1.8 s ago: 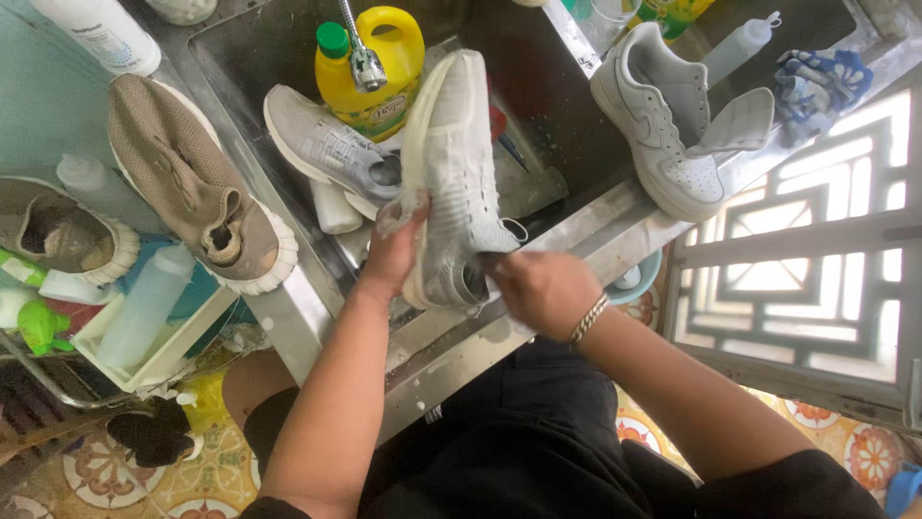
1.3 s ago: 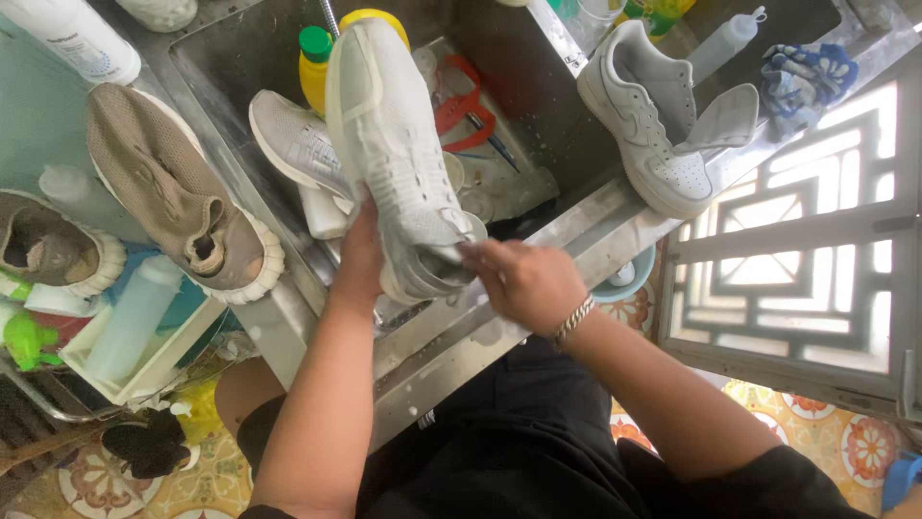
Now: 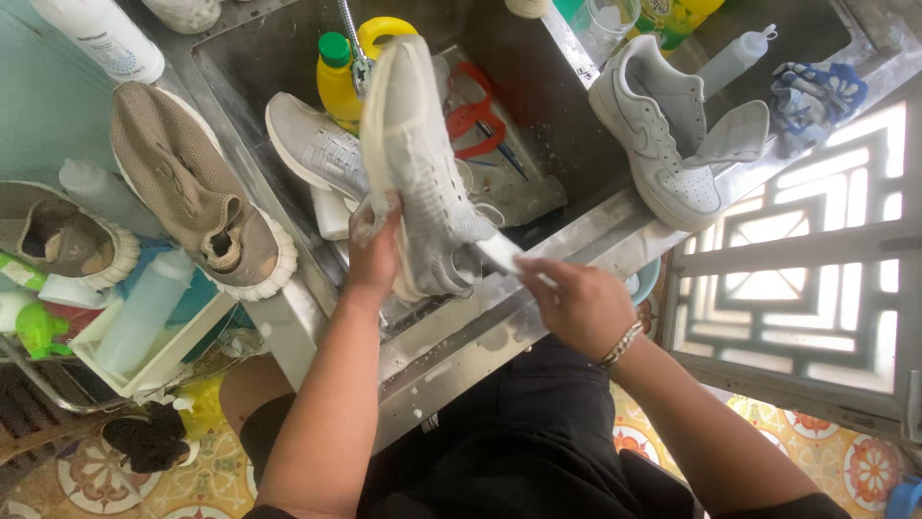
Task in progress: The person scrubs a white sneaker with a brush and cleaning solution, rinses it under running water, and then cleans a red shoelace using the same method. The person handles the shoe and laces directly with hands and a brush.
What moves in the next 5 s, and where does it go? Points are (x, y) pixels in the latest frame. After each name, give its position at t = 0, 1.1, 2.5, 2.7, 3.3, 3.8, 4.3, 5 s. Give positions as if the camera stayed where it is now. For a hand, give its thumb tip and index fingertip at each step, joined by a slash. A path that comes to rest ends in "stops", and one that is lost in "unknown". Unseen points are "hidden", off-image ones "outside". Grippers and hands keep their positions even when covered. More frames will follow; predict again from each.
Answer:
white knit sneaker: (415, 170) (446, 328) (425, 371) (422, 364) (423, 364) (424, 362) (420, 360) (419, 368)
white scrub brush: (504, 255) (496, 230) (520, 278) (518, 265) (535, 276) (542, 263) (533, 276) (522, 283)
left hand: (396, 198)/(405, 184) (473, 386)/(477, 377) (505, 320)/(502, 286) (504, 330)/(504, 290) (508, 326)/(505, 290) (508, 328)/(504, 294) (502, 329)/(480, 285) (505, 337)/(495, 292)
right hand: (526, 280)/(524, 265) (512, 266)/(503, 266) (544, 298)/(524, 268) (547, 281)/(531, 247) (551, 298)/(537, 262) (547, 292)/(540, 258) (541, 304)/(533, 267) (542, 308)/(537, 272)

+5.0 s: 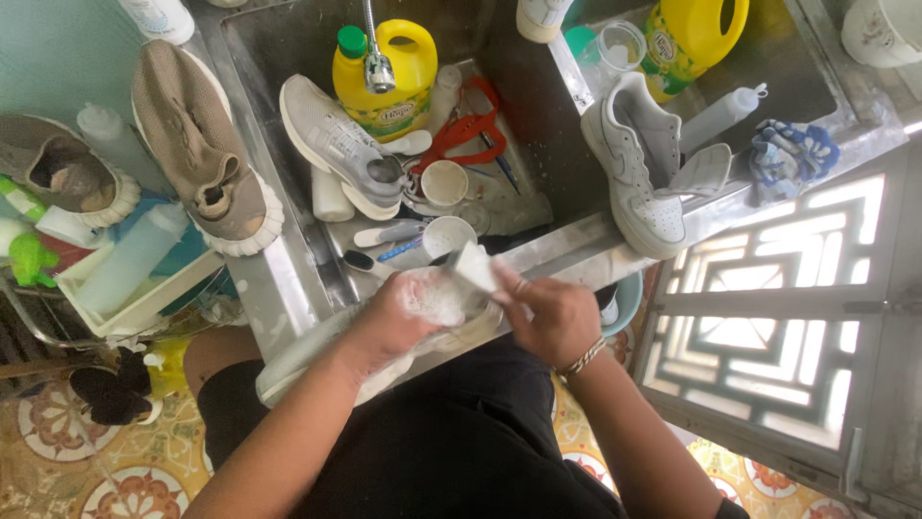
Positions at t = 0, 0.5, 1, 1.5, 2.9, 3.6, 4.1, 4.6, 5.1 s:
white knit sneaker: (377, 339) (387, 331) (367, 333) (377, 336) (379, 274) (362, 277) (341, 290) (347, 257) (352, 263)
white scrub brush: (484, 274) (495, 278) (481, 298) (481, 287) (426, 321) (393, 351) (453, 236) (425, 204) (425, 204)
left hand: (462, 322)/(461, 281) (463, 324)/(462, 285) (453, 309)/(459, 272) (457, 315)/(443, 279) (409, 350)/(409, 324) (409, 359)/(403, 316) (355, 348)/(316, 327) (340, 277)/(317, 265) (337, 277)/(324, 261)
right hand: (500, 300)/(498, 265) (508, 302)/(503, 270) (501, 309)/(490, 273) (504, 303)/(489, 267) (446, 344)/(438, 308) (437, 349)/(425, 313) (476, 240)/(487, 237) outside (443, 30)/(453, 1)

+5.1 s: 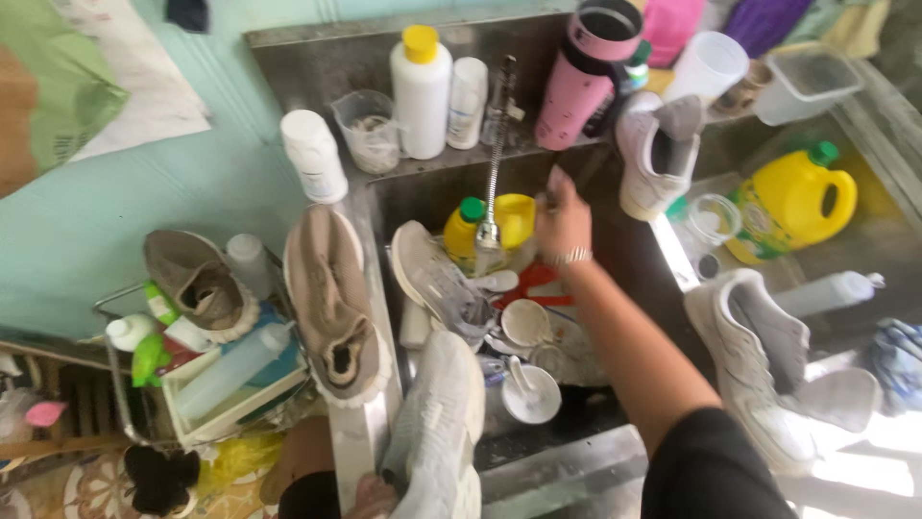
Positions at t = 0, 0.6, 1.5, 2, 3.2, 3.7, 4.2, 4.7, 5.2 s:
white knit sneaker: (436, 432) (476, 393) (471, 370) (466, 376) (469, 379) (480, 359) (480, 348) (486, 362) (475, 365)
left hand: (420, 447)/(409, 425) (513, 464)/(508, 447) (468, 323)/(454, 313) (475, 314)/(452, 305) (481, 291)/(464, 298) (453, 303)/(448, 279) (461, 286)/(455, 310) (449, 300)/(443, 298) (456, 330)/(456, 297)
right hand: (540, 204)/(552, 181) (479, 345)/(471, 345) (478, 327)/(482, 339) (480, 346)/(483, 328) (483, 341)/(481, 313) (473, 340)/(473, 332) (484, 339)/(479, 328) (478, 347)/(474, 334) (478, 354)/(475, 335)

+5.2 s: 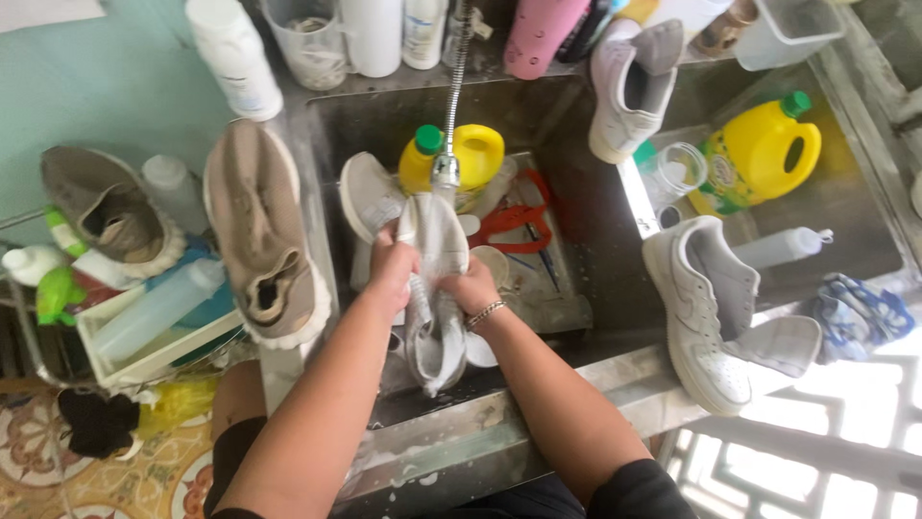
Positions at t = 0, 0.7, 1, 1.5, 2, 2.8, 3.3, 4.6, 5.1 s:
white knit sneaker: (434, 291) (435, 284) (440, 271) (467, 233) (451, 251) (463, 276) (453, 260) (449, 258) (455, 252)
left hand: (415, 254)/(418, 221) (421, 215)/(409, 248) (437, 233)/(436, 230) (444, 254)/(456, 232) (452, 253)/(458, 234) (435, 299)/(443, 294) (424, 249)/(420, 251) (441, 227)/(435, 244) (458, 238)/(454, 234)
right hand: (438, 280)/(436, 260) (439, 270)/(436, 271) (447, 258)/(450, 251) (482, 229)/(494, 230) (463, 247)/(478, 223) (488, 239)/(467, 248) (451, 241)/(471, 228) (438, 263)/(455, 253) (457, 246)/(441, 248)

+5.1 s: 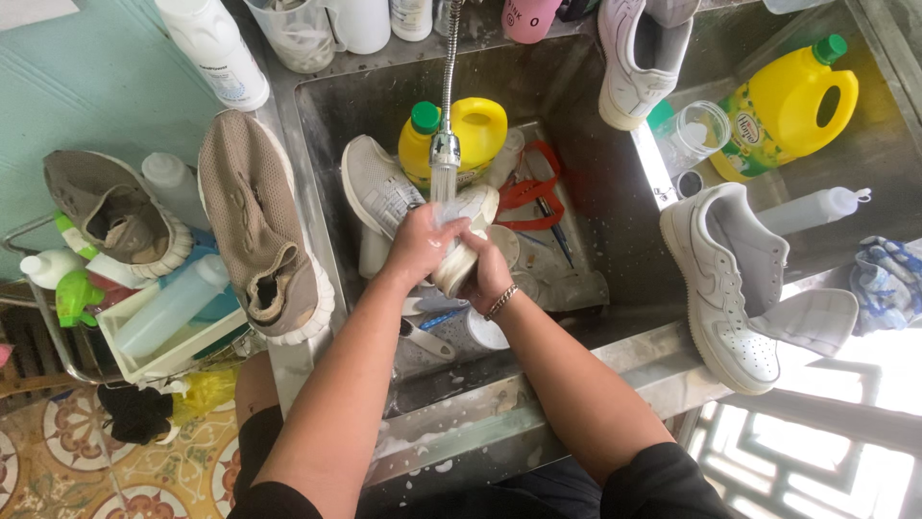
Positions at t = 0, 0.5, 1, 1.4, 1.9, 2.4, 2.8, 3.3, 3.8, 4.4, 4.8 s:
white knit sneaker: (464, 235) (467, 235) (467, 236) (470, 235) (469, 234) (474, 229) (475, 233) (531, 144) (491, 150) (420, 235) (405, 266)
left hand: (465, 221)/(462, 217) (477, 223)/(462, 224) (477, 220)/(465, 218) (476, 215)/(465, 213) (481, 211)/(456, 214) (481, 199)/(461, 215) (482, 207)/(469, 207) (476, 209)/(468, 223) (461, 215)/(460, 206) (387, 287)/(390, 216) (397, 310)/(391, 240)
right hand: (466, 229)/(450, 231) (477, 225)/(454, 228) (476, 224)/(453, 228) (479, 218)/(450, 226) (481, 221)/(452, 226) (485, 216)/(451, 223) (490, 215)/(462, 216) (492, 220)/(564, 171) (480, 243)/(513, 208) (463, 258)/(436, 239) (457, 204)/(450, 175)

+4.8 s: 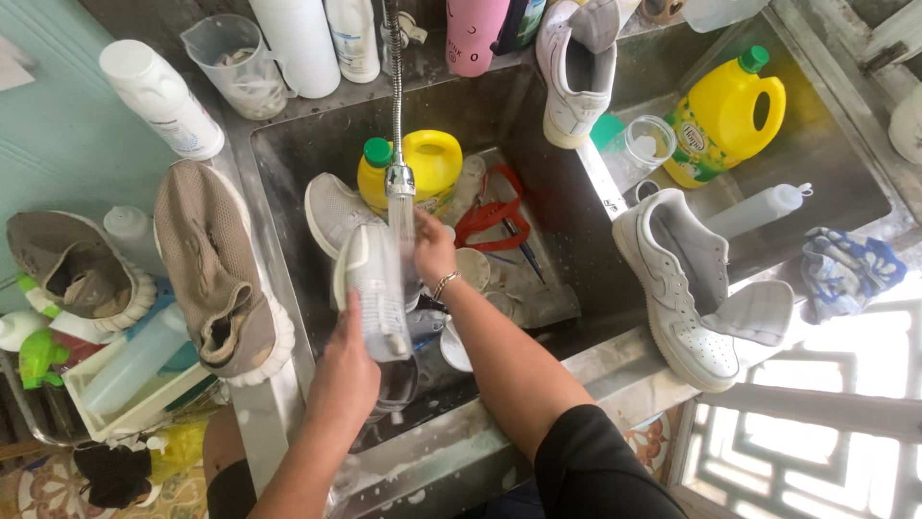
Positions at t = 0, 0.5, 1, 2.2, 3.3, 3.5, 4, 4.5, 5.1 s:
white knit sneaker: (375, 306) (360, 329) stops
white scrub brush: (460, 335) (460, 335) (460, 335) (446, 306) (451, 384) (452, 359) (462, 345) (447, 388) (451, 381)
red shoelace: (490, 212) (493, 182) (459, 218) outside outside outside outside outside outside
left hand: (362, 353)/(348, 285) (384, 383)/(379, 339) (418, 369)/(422, 341) (356, 486)/(372, 441) (414, 462)/(425, 419) (407, 469)/(421, 416) (403, 450)/(400, 397) (413, 477)/(414, 410) (408, 486)/(412, 410)
right hand: (419, 239)/(409, 212) (482, 235)/(464, 213) (488, 222)/(488, 216) (448, 349)/(452, 330) (455, 459)/(430, 425) (440, 440)/(420, 411) (448, 415)/(438, 389) (440, 457)/(419, 429) (443, 452)/(424, 428)

